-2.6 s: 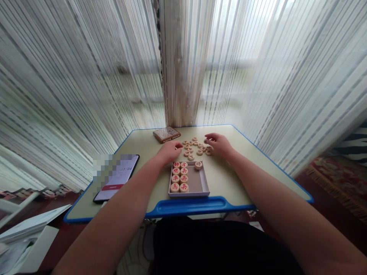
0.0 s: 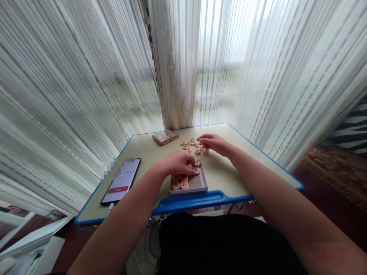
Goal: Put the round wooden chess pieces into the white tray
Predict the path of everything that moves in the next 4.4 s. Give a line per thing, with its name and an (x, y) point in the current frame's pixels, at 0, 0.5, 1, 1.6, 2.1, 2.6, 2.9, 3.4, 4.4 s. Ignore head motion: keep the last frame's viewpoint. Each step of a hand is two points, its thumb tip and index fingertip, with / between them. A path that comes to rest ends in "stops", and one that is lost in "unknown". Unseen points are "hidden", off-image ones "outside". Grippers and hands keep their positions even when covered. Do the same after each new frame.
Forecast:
left hand: (196, 173)/(192, 169) (197, 172)/(191, 172) (197, 172)/(192, 172) (180, 150)/(174, 157) (178, 149)/(174, 160) (175, 148)/(172, 159) (177, 148)/(172, 158) (174, 139)/(174, 149) (173, 139)/(174, 151)
right hand: (198, 141)/(197, 141) (202, 150)/(202, 153) (202, 148)/(203, 153) (207, 163)/(209, 168) (205, 165)/(202, 169) (207, 150)/(202, 149) (203, 149)/(200, 147) (202, 152)/(199, 148) (206, 151)/(204, 147)

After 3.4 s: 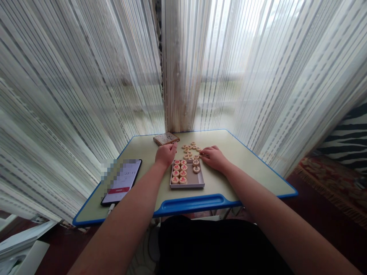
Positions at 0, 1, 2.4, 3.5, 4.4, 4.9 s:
left hand: (176, 142)/(176, 152) (176, 142)/(176, 154) (179, 147)/(177, 154) (181, 148)/(178, 156) (179, 144)/(179, 155) (184, 145)/(181, 159)
right hand: (203, 156)/(199, 152) (207, 156)/(204, 151) (204, 155)/(202, 153) (206, 154)/(202, 151) (207, 156)/(196, 155) (213, 153)/(205, 151)

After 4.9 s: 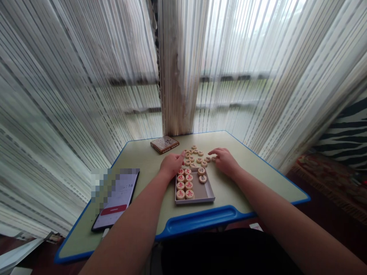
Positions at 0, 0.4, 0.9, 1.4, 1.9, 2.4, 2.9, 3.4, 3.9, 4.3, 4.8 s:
round wooden chess piece: hidden hidden (203, 159) (202, 175) stops
right hand: (217, 157)/(207, 155) (203, 162)/(198, 162) (203, 160)/(202, 158) (206, 178)/(201, 175) (205, 179)/(202, 181) (205, 179)/(204, 178) (207, 174)/(203, 175) (207, 157)/(200, 153) (204, 155)/(201, 156) (204, 159)/(202, 158) (209, 160)/(204, 160)

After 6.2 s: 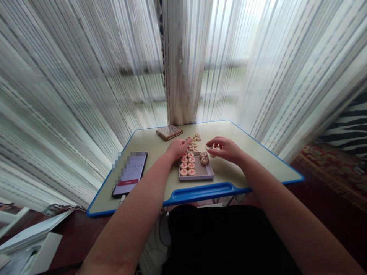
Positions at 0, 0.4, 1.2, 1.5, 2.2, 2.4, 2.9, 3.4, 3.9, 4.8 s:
round wooden chess piece: (208, 148) (207, 159) (204, 167) stops
left hand: (192, 139)/(189, 149) (199, 141)/(195, 146) (203, 145)/(198, 148) (204, 147)/(200, 148) (198, 146)/(198, 147) (192, 144)/(195, 146) (192, 146)/(196, 148) (196, 142)/(197, 151) stops
right hand: (207, 149)/(206, 147) (207, 162)/(205, 156) (206, 166)/(205, 166) (206, 167)/(210, 167) (213, 154)/(215, 156) (219, 148)/(218, 142) (215, 153)/(212, 151) (217, 154)/(214, 151) (219, 154)/(216, 147) (221, 154)/(217, 150)

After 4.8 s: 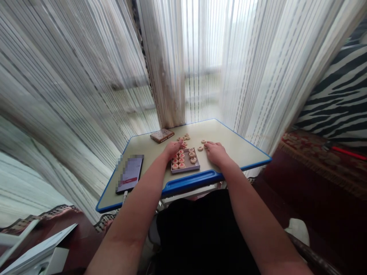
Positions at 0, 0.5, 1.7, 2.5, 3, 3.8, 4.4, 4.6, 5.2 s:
round wooden chess piece: hidden hidden hidden hidden (187, 143) (191, 139) (193, 159) stops
left hand: (183, 139)/(185, 147) (183, 138)/(185, 147) (180, 136)/(184, 145) (174, 134)/(181, 142) (179, 137)/(183, 144) (181, 144)/(183, 143) stops
right hand: (207, 148)/(203, 146) (206, 148)/(206, 147) (207, 150)/(204, 147) (206, 148)/(203, 145) (191, 143)/(185, 144) (191, 141)/(189, 141) (194, 160)/(192, 160) stops

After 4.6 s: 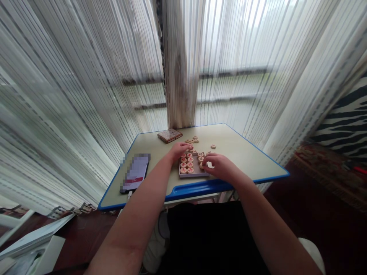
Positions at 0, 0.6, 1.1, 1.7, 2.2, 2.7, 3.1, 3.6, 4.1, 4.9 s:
round wooden chess piece: hidden hidden hidden hidden hidden hidden (191, 143) (206, 152) (208, 157) (206, 168)
left hand: (191, 147)/(193, 148) (191, 146)/(193, 149) (192, 144)/(193, 151) (187, 139)/(191, 149) (180, 142)/(183, 147) (181, 148)/(179, 147) (192, 146)/(190, 140) (207, 157)/(207, 146) (208, 157)/(208, 149) (194, 141)/(192, 146)
right hand: (203, 166)/(202, 167) (203, 166)/(202, 166) (204, 165)/(203, 167) (208, 160)/(206, 161) (208, 159)/(207, 160) (211, 158)/(208, 155) (211, 157)/(208, 153) (209, 159)/(207, 151) (209, 160)/(207, 156) (207, 171)/(205, 169)

